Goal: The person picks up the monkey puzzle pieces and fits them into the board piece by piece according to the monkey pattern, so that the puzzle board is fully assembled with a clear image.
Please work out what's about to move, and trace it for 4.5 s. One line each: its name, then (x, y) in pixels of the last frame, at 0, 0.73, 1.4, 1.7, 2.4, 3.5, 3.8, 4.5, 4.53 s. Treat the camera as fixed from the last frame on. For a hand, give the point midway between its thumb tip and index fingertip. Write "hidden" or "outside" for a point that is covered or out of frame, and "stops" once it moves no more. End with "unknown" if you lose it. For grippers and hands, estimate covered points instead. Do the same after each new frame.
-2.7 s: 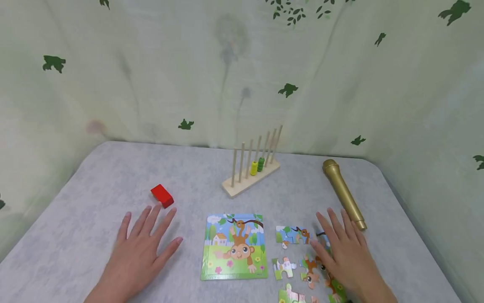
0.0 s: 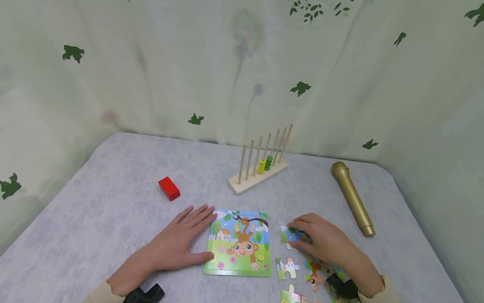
puzzle corner piece with sky and tree: (288, 234) (288, 234) (286, 231) (284, 231) (279, 231) (276, 230) (273, 230) (265, 222) (265, 222)
right hand: (283, 236) (283, 237) (280, 234) (278, 235) (273, 235) (270, 233) (269, 233) (262, 227) (261, 226)

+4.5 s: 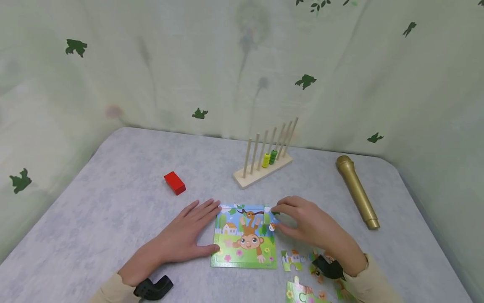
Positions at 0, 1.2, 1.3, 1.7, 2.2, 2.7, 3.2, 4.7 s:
puzzle corner piece with sky and tree: (270, 216) (250, 216) (248, 216) (241, 216) (234, 216) (229, 218) stops
right hand: (266, 220) (246, 220) (244, 219) (237, 219) (230, 220) (226, 219) (224, 219) (230, 219)

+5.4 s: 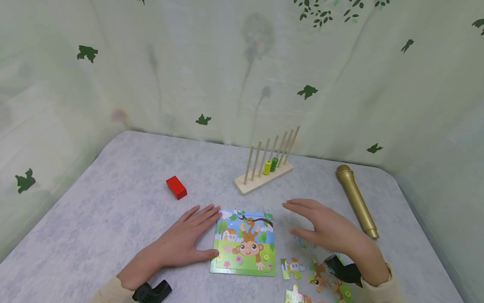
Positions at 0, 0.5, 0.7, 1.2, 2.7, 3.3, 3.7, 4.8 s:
right hand: (280, 219) (295, 220) (298, 222) (299, 225) (299, 235) (300, 235) (299, 235) (297, 233)

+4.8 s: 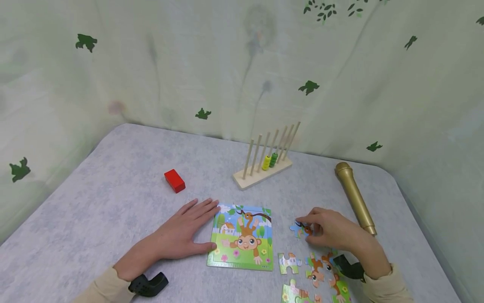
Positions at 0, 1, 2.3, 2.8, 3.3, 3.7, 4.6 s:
puzzle edge piece with monkey tail on branch: (302, 230) (297, 223) (287, 214) (281, 211) (272, 207) (269, 208) (259, 213)
right hand: (294, 229) (291, 224) (281, 215) (276, 213) (268, 208) (265, 210) (254, 213)

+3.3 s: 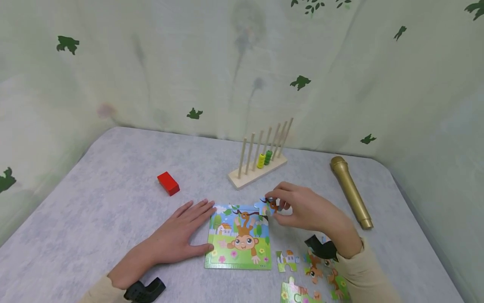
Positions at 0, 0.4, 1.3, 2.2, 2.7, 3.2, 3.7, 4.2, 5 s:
puzzle edge piece with monkey tail on branch: (268, 206) (264, 207) (254, 213) (243, 217) (240, 218) stops
right hand: (264, 207) (261, 210) (249, 213) (238, 217) (235, 219) (234, 221) stops

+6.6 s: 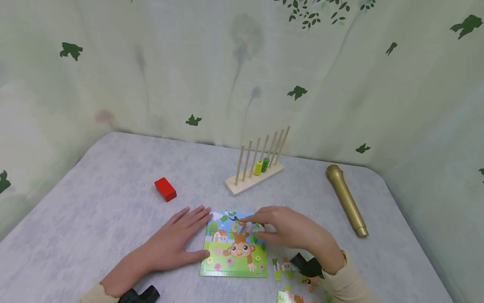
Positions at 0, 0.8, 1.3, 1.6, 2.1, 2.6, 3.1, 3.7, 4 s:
right hand: (243, 229) (265, 227) (276, 225) (286, 221) (294, 225) (300, 229) (305, 233) (304, 233) (302, 230)

